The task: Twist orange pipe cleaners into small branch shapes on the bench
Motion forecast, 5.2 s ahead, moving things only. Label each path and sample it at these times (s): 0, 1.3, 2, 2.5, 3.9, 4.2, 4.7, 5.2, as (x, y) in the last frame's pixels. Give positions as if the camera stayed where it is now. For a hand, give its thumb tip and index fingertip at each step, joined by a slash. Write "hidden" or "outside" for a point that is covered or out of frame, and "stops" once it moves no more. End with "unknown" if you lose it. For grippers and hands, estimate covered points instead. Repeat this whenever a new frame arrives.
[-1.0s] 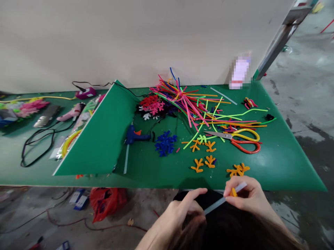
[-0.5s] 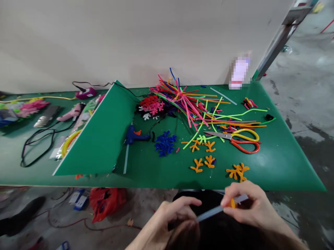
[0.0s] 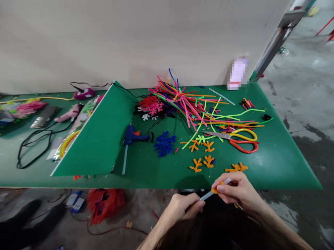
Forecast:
orange pipe cleaner: (217, 189) (217, 191) (223, 187) (214, 206) (197, 205) (211, 182) (206, 175) (209, 175)
translucent glue stick: (212, 192) (214, 189) (216, 193) (218, 194) (174, 147) (181, 150) stops
right hand: (216, 186)/(212, 190) (208, 203)/(203, 202) (220, 195)/(216, 193) (218, 196)/(209, 208) (190, 212)/(193, 217) (210, 186)/(203, 181) (214, 173)/(205, 168) (226, 185)/(214, 185)

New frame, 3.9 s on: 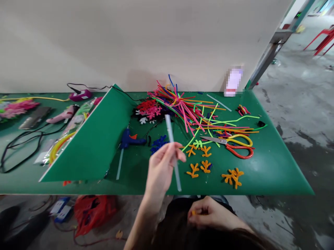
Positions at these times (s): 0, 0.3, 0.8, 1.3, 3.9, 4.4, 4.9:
orange pipe cleaner: (194, 213) (208, 188) (203, 182) (206, 181) (233, 212) (224, 203) (225, 200)
translucent glue stick: (173, 153) (179, 156) stops
left hand: (177, 148)/(184, 148) (179, 157)/(180, 151) (202, 180)/(202, 186) (206, 176)/(209, 179) (233, 222)/(233, 210) (221, 216)/(230, 206) (222, 213)/(222, 194)
right hand: (187, 220)/(189, 225) (208, 193)/(200, 187) (212, 179)/(203, 174) (223, 192)/(212, 191) unknown

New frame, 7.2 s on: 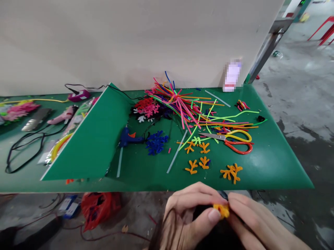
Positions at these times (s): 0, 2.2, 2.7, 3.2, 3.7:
orange pipe cleaner: (222, 210) (201, 181) (202, 186) (203, 190) (195, 169)
left hand: (224, 214)/(233, 207) (196, 183)/(200, 189) (203, 189)/(205, 198) (204, 182)/(203, 189) (194, 165)/(196, 172)

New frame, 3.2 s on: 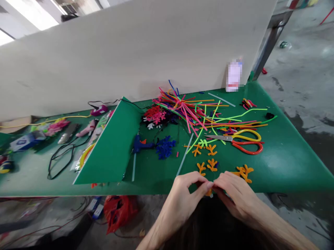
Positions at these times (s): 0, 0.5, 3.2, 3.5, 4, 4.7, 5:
orange pipe cleaner: (209, 192) (202, 171) hidden (226, 217) (222, 202) (219, 196) (218, 206)
left hand: (210, 183)/(210, 191) (200, 168)/(203, 174) unknown
right hand: (219, 189)/(213, 191) (208, 171)/(202, 169) unknown

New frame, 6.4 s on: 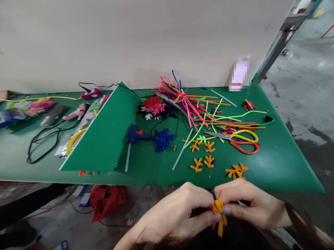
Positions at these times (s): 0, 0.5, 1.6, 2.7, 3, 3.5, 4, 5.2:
orange pipe cleaner: (219, 209) (219, 211) (219, 214) (218, 187) (222, 202) (225, 212) (223, 200) (212, 165)
left hand: (219, 217)/(210, 231) (222, 226)/(210, 220) (214, 213)/(211, 228) (214, 194)/(216, 209) (216, 209)/(217, 221) (216, 214)/(213, 227) (222, 206)/(221, 206) (210, 168)/(201, 172)
right hand: (222, 212)/(222, 226) (221, 217)/(234, 238) (218, 214)/(223, 216) (222, 192)/(226, 198) (226, 206)/(232, 214) (231, 215)/(239, 232) (231, 206)/(218, 211) (251, 148)/(245, 139)

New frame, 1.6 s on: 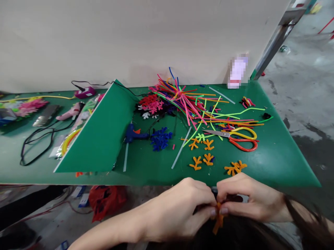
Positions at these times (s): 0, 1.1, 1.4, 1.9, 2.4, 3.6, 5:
orange pipe cleaner: (219, 212) (217, 185) (221, 201) (224, 210) (222, 199) (210, 164) (201, 160)
scissors with yellow and red handles: (229, 135) (229, 135) (229, 135) (229, 135) (229, 135) (229, 134) (230, 170)
left hand: (213, 211)/(211, 226) (213, 193)/(216, 208) (216, 207)/(217, 219) (215, 213)/(213, 225) (221, 205)/(220, 205) (209, 167)/(200, 171) (200, 164)/(197, 164)
right hand: (218, 213)/(223, 214) (222, 190)/(225, 196) (226, 205)/(231, 212) (231, 214)/(239, 229) (230, 204)/(218, 210) (249, 145)/(244, 136) (229, 193)/(234, 161)

